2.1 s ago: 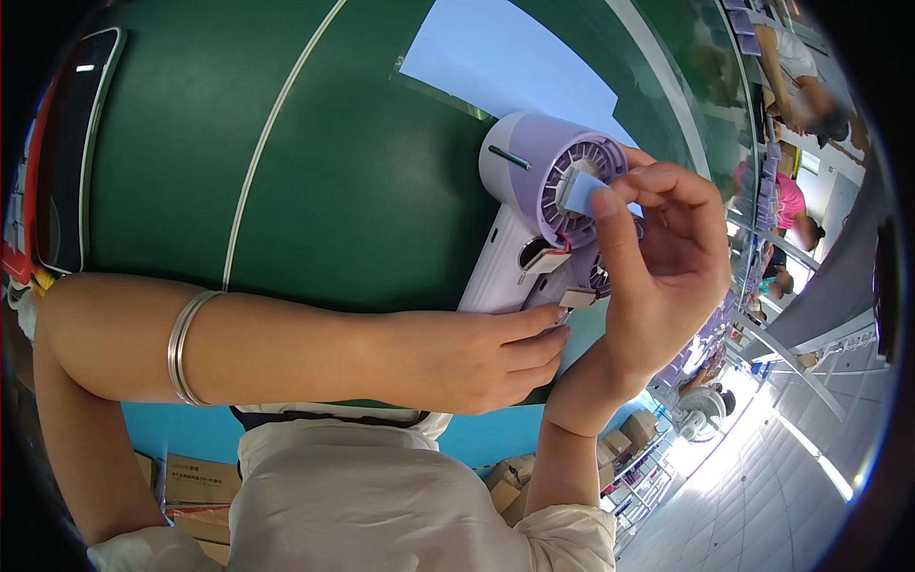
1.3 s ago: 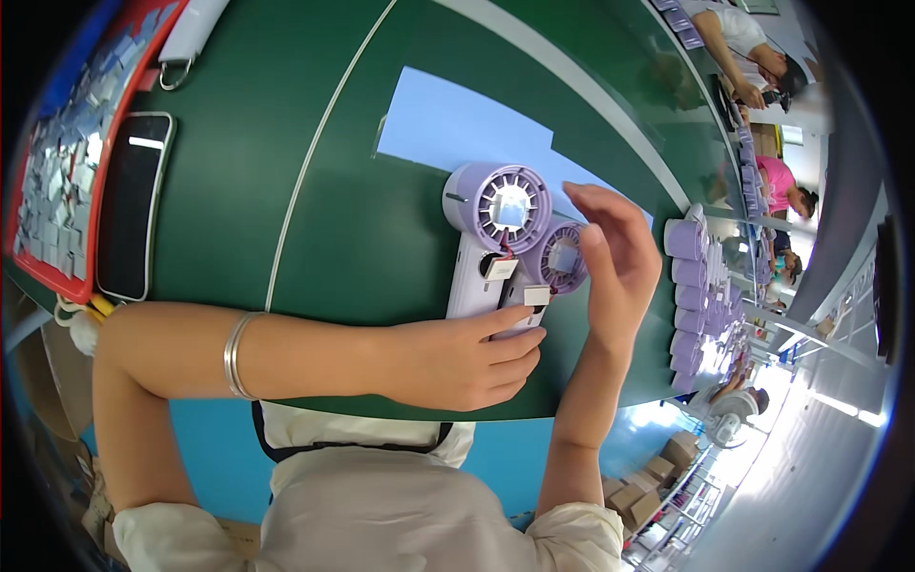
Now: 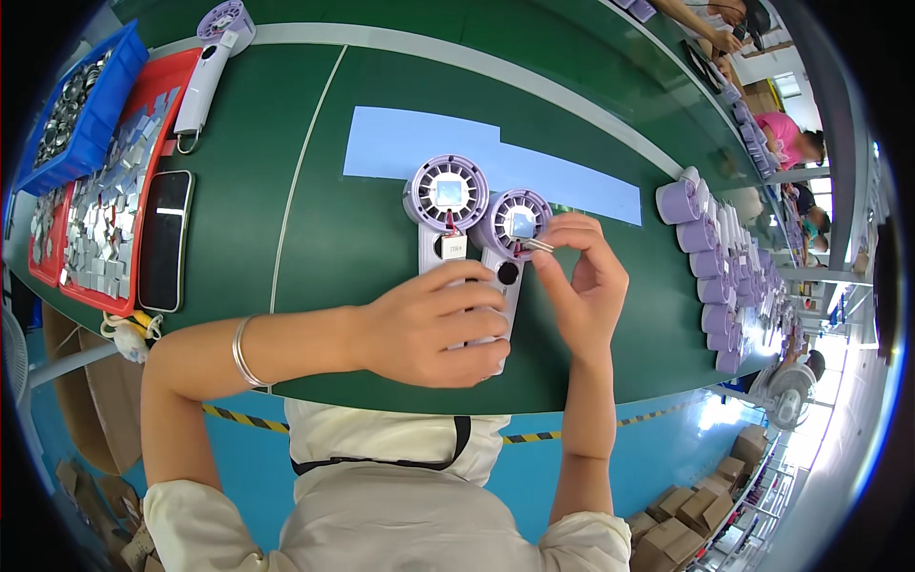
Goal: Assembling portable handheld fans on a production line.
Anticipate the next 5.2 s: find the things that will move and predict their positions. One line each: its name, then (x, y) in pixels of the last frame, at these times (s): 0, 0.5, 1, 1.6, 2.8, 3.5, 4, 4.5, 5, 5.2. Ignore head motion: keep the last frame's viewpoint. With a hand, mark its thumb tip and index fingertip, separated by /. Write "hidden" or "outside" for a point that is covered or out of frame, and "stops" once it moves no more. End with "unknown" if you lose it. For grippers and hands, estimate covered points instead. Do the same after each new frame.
white square wired cooling chip: (536, 245) (533, 256) (535, 260) (541, 243) (526, 229) (528, 222) (529, 220) (525, 223) (520, 228) hidden
left hand: (488, 355)/(495, 345) (502, 268)/(518, 244) (493, 267)/(500, 257) (492, 353)/(499, 344) (500, 356)/(499, 346) (498, 360)/(498, 350) (502, 358)/(497, 349) (506, 357)/(503, 348) (511, 354)/(509, 342) (515, 355)/(512, 342)
right hand: (532, 258)/(541, 240) (529, 263)/(538, 253) (528, 268)/(540, 246) (532, 254)/(551, 231) (538, 244)/(538, 218) (521, 233)/(554, 254) (523, 230)/(559, 253) (522, 263)/(489, 228) (514, 254)/(465, 235) (497, 255)/(479, 227)

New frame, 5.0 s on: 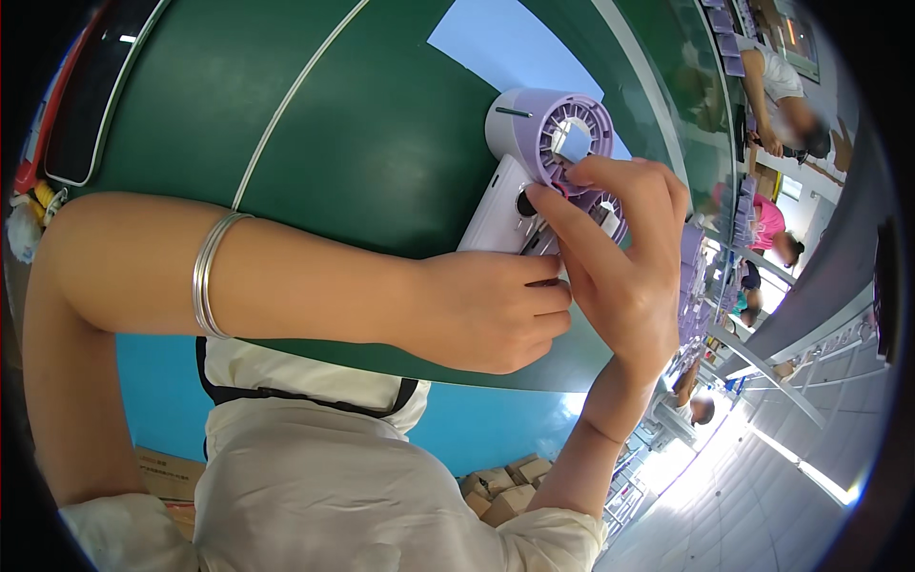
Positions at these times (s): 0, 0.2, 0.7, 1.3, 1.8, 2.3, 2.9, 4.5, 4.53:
white square wired cooling chip: (564, 213) (575, 216) (592, 183) (591, 158) (589, 152) (586, 150) (583, 149) (571, 147) (571, 147)
right hand: (575, 236)/(549, 196) (563, 231)/(579, 200) (568, 191)/(610, 166) (579, 171)/(601, 135) (585, 168)/(604, 141) (573, 166)/(601, 139) (576, 161)/(612, 150) (620, 115)/(628, 101) (616, 115)/(625, 98)

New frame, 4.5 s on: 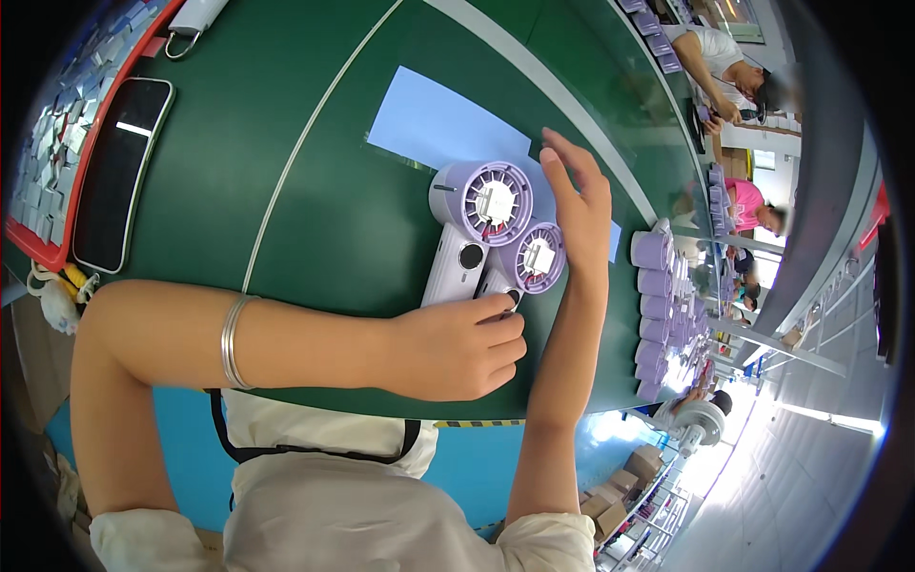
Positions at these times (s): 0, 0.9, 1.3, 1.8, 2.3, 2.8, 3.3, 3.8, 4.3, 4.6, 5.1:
small blue square pad: hidden hidden (569, 159) (545, 266) (538, 254) stops
right hand: (545, 154)/(552, 134) (523, 141)/(527, 141) (584, 162)/(582, 160) (559, 264)/(581, 250) (547, 251)/(572, 240) (556, 247)/(578, 239) (558, 250)/(581, 241) (547, 252)/(569, 241) (552, 248)/(577, 239) stops

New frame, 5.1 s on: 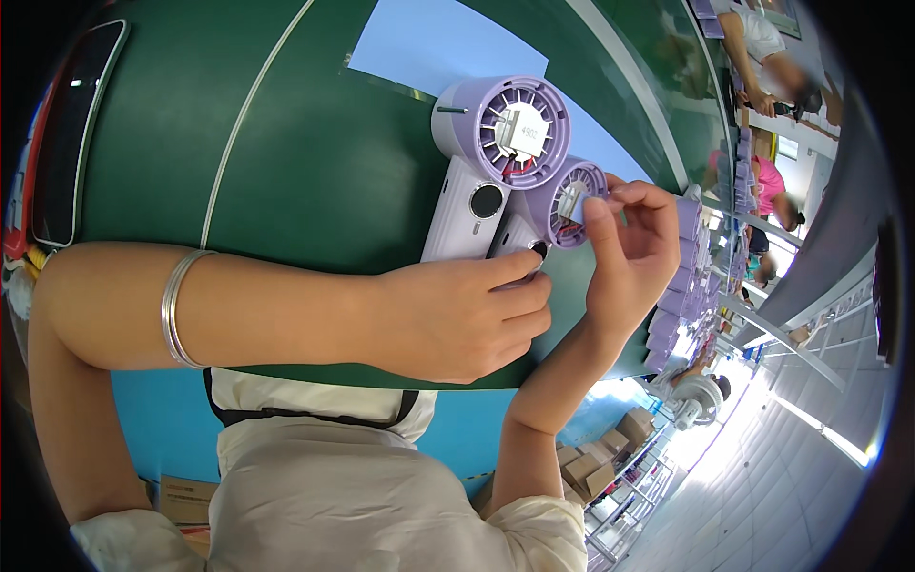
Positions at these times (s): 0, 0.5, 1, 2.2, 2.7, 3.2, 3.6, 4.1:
small blue square pad: hidden hidden hidden (567, 83) (528, 138) (511, 138) (515, 148) (518, 141)
left hand: (489, 339)/(491, 315) (491, 339)/(497, 312) (491, 331)/(509, 304) (483, 343)/(490, 313) (483, 340)/(496, 312) stops
right hand: (586, 201)/(619, 191) (624, 88)/(626, 71) (550, 87)/(567, 66) (577, 88)/(577, 83) (551, 144)/(572, 116) (528, 146)/(557, 112) (534, 148)/(567, 117) (539, 143)/(574, 115)

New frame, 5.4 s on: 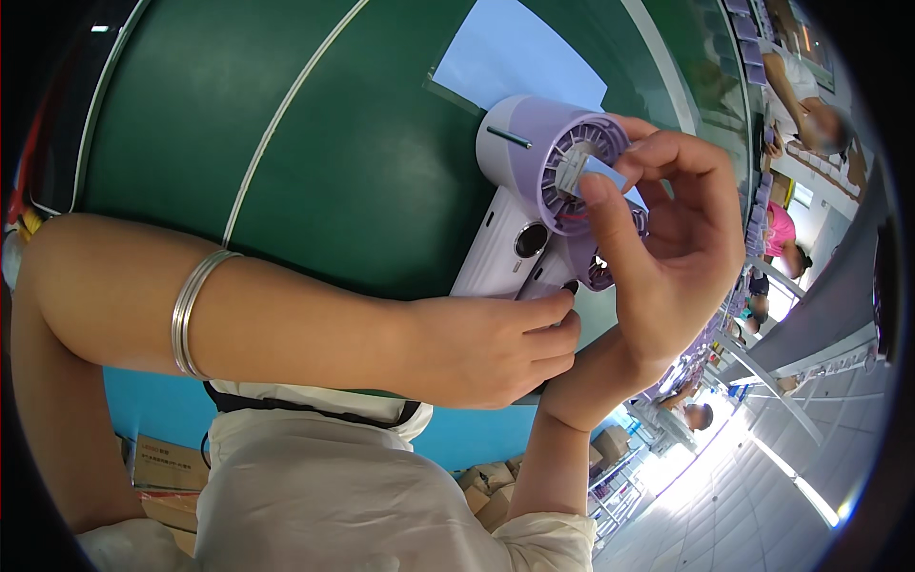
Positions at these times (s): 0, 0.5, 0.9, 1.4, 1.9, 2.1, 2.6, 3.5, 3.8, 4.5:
small blue square pad: (600, 174) (602, 183) (595, 180) (591, 181) (580, 174) stops
left hand: (505, 359)/(527, 332) (508, 361)/(530, 334) (505, 359)/(527, 334) (507, 361)/(525, 335) (502, 358)/(520, 333) (500, 363)/(513, 335) (471, 353)/(505, 320) unknown
right hand: (582, 179)/(636, 134) (610, 179)/(644, 134) (603, 165)/(627, 125) (593, 156)/(604, 126) (695, 148)/(668, 140) (676, 158)/(668, 155) (603, 152)/(624, 139) (599, 184)/(627, 168) (605, 181)/(624, 168) (623, 187)/(635, 177)

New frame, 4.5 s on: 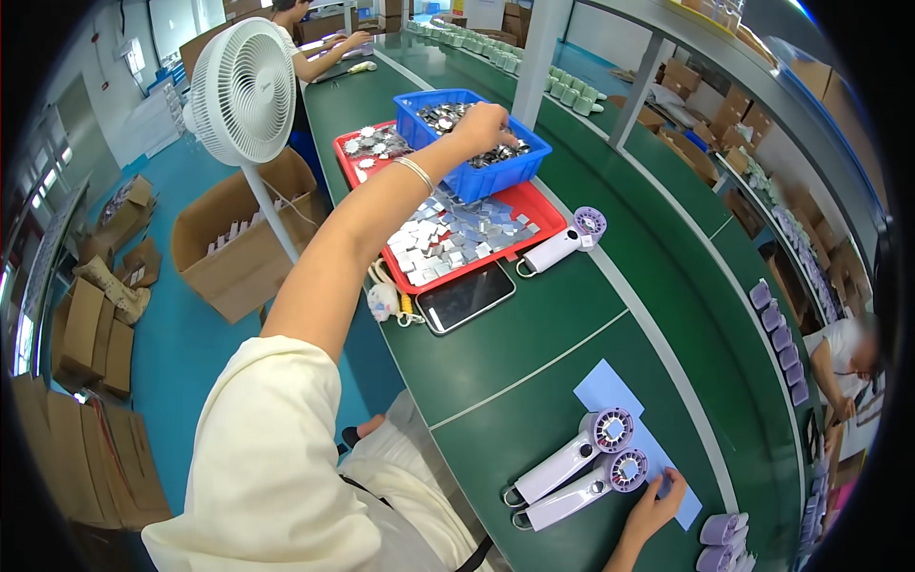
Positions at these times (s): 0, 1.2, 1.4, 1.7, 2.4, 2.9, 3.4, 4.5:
round silver metal cap: hidden (617, 509) (617, 511) (661, 490) (627, 471) (630, 468) stops
round silver metal cap: hidden hidden hidden hidden hidden hidden (567, 544) (623, 439)
left hand: (512, 146)/(497, 130) (611, 541)/(616, 518) (610, 539)/(613, 521) (552, 563)/(569, 525) (542, 569)/(554, 535) (541, 562)/(551, 535) (551, 564)/(564, 528) (595, 465)/(638, 402)
right hand: (659, 480)/(668, 473) (595, 515)/(623, 505) (588, 523)/(623, 511) (636, 503)/(667, 490) (605, 493)/(636, 470) (610, 485)/(635, 469) (636, 488)/(653, 467) (613, 451)/(633, 429)

